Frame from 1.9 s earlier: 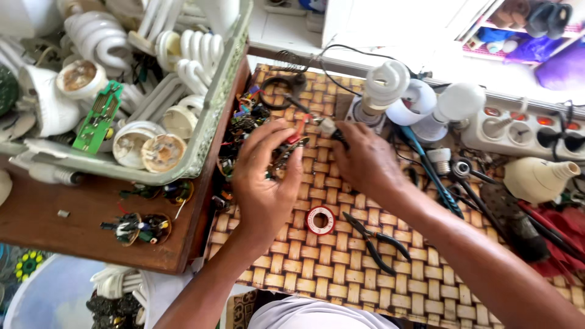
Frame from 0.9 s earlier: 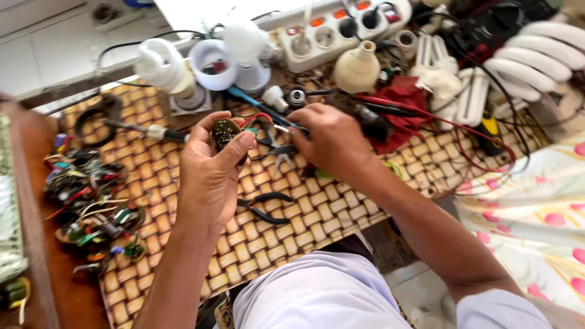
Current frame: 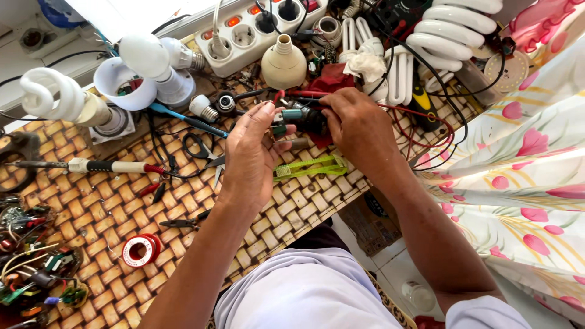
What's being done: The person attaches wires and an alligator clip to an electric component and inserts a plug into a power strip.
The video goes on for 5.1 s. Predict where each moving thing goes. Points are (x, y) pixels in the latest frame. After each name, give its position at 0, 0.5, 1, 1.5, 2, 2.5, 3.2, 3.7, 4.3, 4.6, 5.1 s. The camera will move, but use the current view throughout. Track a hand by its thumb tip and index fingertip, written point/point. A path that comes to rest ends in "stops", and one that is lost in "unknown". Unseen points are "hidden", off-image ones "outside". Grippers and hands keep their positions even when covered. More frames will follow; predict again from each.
round circuit board with teal capacitor: (285, 122) (301, 117) (308, 123) (341, 123) (352, 130) (353, 131) (349, 129) (350, 128) (341, 126) (336, 125) (335, 118)
red test probe with lead: (309, 93) (309, 93) (322, 95) stops
thin brown wire with bare ends: hidden hidden hidden hidden (383, 142) (386, 130) (379, 137) (400, 130) (438, 140) (415, 144) (372, 123)
left hand: (270, 105)/(273, 103) (286, 104)/(294, 101) (292, 108)/(300, 104) (331, 106)/(337, 108) (344, 109)/(353, 119) (347, 117)/(362, 125) (344, 118)/(358, 122) (345, 121)/(357, 125) (335, 119)/(346, 120) (329, 118)/(341, 120) (326, 114)/(337, 111)
right hand: (323, 112)/(320, 100) (331, 118)/(327, 111) (363, 114)/(357, 110) (426, 119)/(420, 115) (383, 148)/(378, 135) (388, 132)/(391, 124) (380, 138)/(379, 137) (401, 141)/(400, 127) (453, 134)/(446, 130) (415, 137)/(421, 134) (380, 133)/(379, 125)

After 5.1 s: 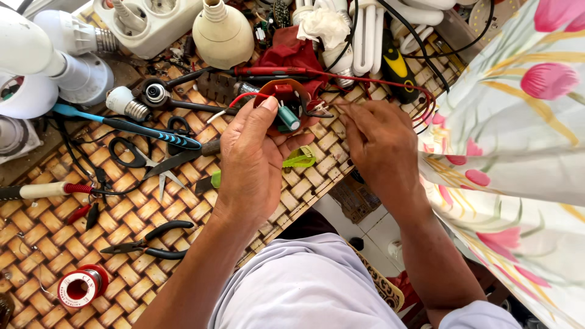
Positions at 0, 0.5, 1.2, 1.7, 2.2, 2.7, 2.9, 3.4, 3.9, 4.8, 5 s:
round circuit board with teal capacitor: (285, 106) (275, 103) (273, 103) (272, 104) (265, 102) (263, 100) (262, 100) (267, 102) (264, 101) (268, 104) (267, 105)
red alligator clip with thin wire: hidden hidden hidden hidden (306, 114) (301, 107) (301, 120) (291, 149) stops
thin brown wire with bare ends: (336, 102) (314, 95) (310, 109) (297, 117) (298, 126) (298, 110) (302, 126) (291, 141) (264, 134) stops
left hand: (272, 102)/(288, 96) (261, 96)/(279, 89) (259, 96)/(278, 95) (256, 95)/(275, 89) (247, 91)/(267, 89) (246, 91)/(267, 86) (244, 90)/(265, 86) (252, 91)/(272, 91) (250, 90)/(268, 88) (252, 90)/(275, 90) (251, 90)/(273, 92)
right hand: (346, 113)/(344, 104) (334, 98)/(333, 76) (348, 107)/(347, 104) (345, 108)/(344, 100) (338, 118)/(337, 107) (351, 105)/(350, 108) (343, 117)/(352, 115) (345, 142)/(333, 124) (298, 144)/(293, 137) (309, 164)/(306, 148) (314, 163)/(308, 151)

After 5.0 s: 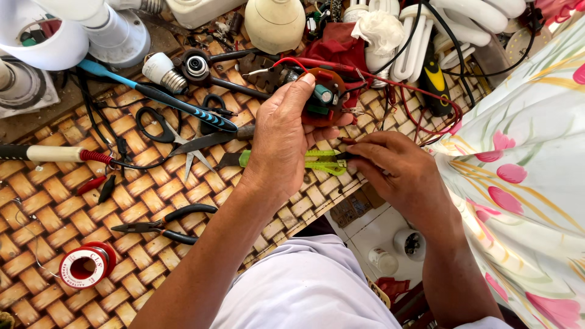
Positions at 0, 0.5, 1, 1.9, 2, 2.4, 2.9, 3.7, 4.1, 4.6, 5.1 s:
round circuit board with teal capacitor: (322, 96) (329, 98) (331, 100) (331, 100) (331, 100) (330, 93) (332, 87) (354, 91) (351, 96) (350, 101) (349, 103)
black alligator clip with thin wire: (345, 156) (391, 105) (368, 103) (364, 104) (364, 104) (367, 98) (366, 98) (378, 127) (368, 136) (367, 151) (365, 153)
red alligator clip with thin wire: (347, 141) (347, 141) (347, 141) (347, 141) (347, 141) (347, 141) (350, 140) (398, 87) (382, 82) (379, 86) (377, 88)
left hand: (311, 78)/(329, 84) (317, 80)/(336, 86) (322, 80)/(341, 88) (322, 81)/(341, 83) (322, 82)/(341, 84) (323, 76)/(339, 79) (311, 74)/(335, 67) (336, 85)/(347, 72) (338, 83)/(346, 75) (333, 89)/(343, 82) (328, 88)/(341, 81)
right hand: (352, 161)/(349, 148) (394, 111)/(399, 102) (376, 102)/(381, 99) (371, 105)/(375, 100) (371, 105)/(376, 101) (401, 112)/(405, 106) (353, 152)/(348, 129) (414, 82)/(441, 74) (382, 71)/(387, 62) (382, 81)/(383, 73) (379, 83)/(378, 73)

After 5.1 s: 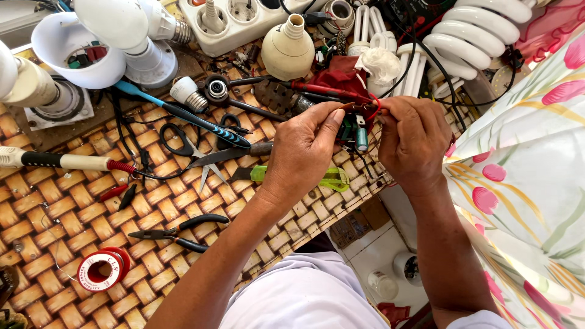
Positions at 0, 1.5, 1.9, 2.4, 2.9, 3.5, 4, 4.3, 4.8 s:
round circuit board with teal capacitor: (354, 124) (337, 126) (336, 125) (335, 124) (340, 131) (342, 133) stops
red alligator clip with thin wire: (380, 111) (355, 141) (358, 140) (372, 118) (374, 110) (368, 118) stops
left hand: (336, 111)/(347, 106) (314, 108)/(331, 111) (314, 106)/(330, 108) (316, 106)/(333, 105) (326, 110)/(340, 111) (328, 109)/(343, 113) stops
right hand: (381, 108)/(380, 99) (347, 150)/(346, 140) (351, 146)/(350, 140) (378, 121)/(373, 114) (377, 117)/(379, 107) (370, 116)/(375, 114) (372, 115)/(376, 120) stops

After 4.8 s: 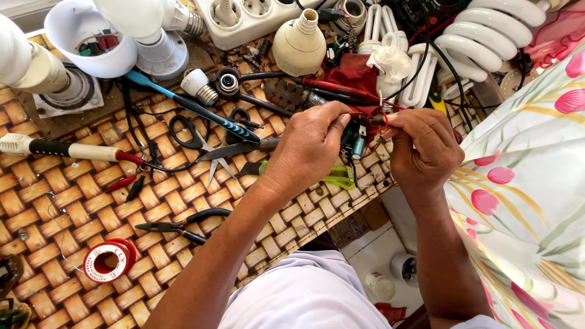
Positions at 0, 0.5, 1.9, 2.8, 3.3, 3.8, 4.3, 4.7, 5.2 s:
round circuit board with teal capacitor: (358, 132) (357, 131) (361, 135) (364, 137) (366, 134) (361, 120) (387, 105) (397, 94) (389, 94)
black alligator clip with thin wire: hidden hidden hidden hidden hidden (369, 162) (394, 150) (407, 139) (396, 141)
red alligator clip with thin wire: (383, 119) (380, 117) (380, 114) (377, 118) (380, 118) (370, 101) (386, 85) (396, 73) (395, 75)
left hand: (344, 107)/(357, 113) (342, 108)/(355, 109) (349, 111)/(361, 109) (351, 115)/(363, 113) (351, 113)/(361, 114) (344, 114)/(353, 112) (371, 92)/(373, 100) (383, 76)/(385, 85) (374, 83)/(375, 89)
right hand: (385, 113)/(390, 120) (389, 120)/(389, 111) (386, 108)/(385, 105) (385, 108)/(388, 110) (405, 106)/(393, 101) (418, 142)/(409, 137) (402, 171)/(393, 169) (341, 154)/(356, 130) (340, 148)/(336, 139)

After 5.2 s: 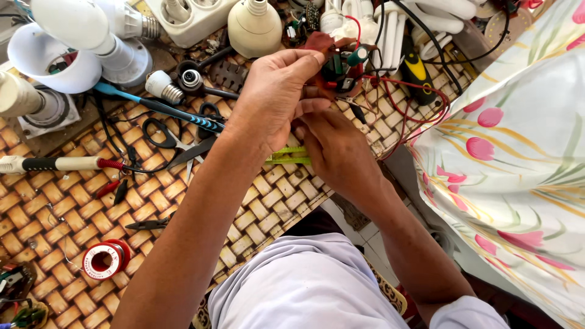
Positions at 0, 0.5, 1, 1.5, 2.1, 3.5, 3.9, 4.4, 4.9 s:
round circuit board with teal capacitor: (342, 64) (344, 99) (333, 112) (330, 114) (330, 113) (336, 117) stops
black alligator clip with thin wire: (357, 112) (361, 137) (344, 142) (343, 145) (345, 145) (349, 147) (351, 145) stops
red alligator clip with thin wire: (344, 43) (347, 76) (338, 92) (330, 96) (330, 95) (340, 98) stops
thin brown wire with bare ends: (384, 105) (384, 105) (364, 123) (346, 99) (338, 101) (358, 99) (365, 89) (367, 96) (367, 96)
black power cord: (437, 48) (437, 48) (437, 48) (437, 48) (437, 48) (437, 48) (437, 48) (432, 37) (386, 16)
left hand: (323, 55)/(327, 62) (328, 95)/(336, 92) (319, 109)/(324, 103) (318, 113)/(314, 111) (321, 124)/(321, 108) (316, 121)/(324, 113) stops
right hand: (303, 128)/(300, 119) (345, 164)/(344, 156) (378, 128)/(378, 132) (369, 100)/(367, 98) (357, 99)/(358, 96) (379, 96)/(376, 89) (386, 87)/(382, 82) (427, 37)/(438, 22) (376, 17)/(379, 17)

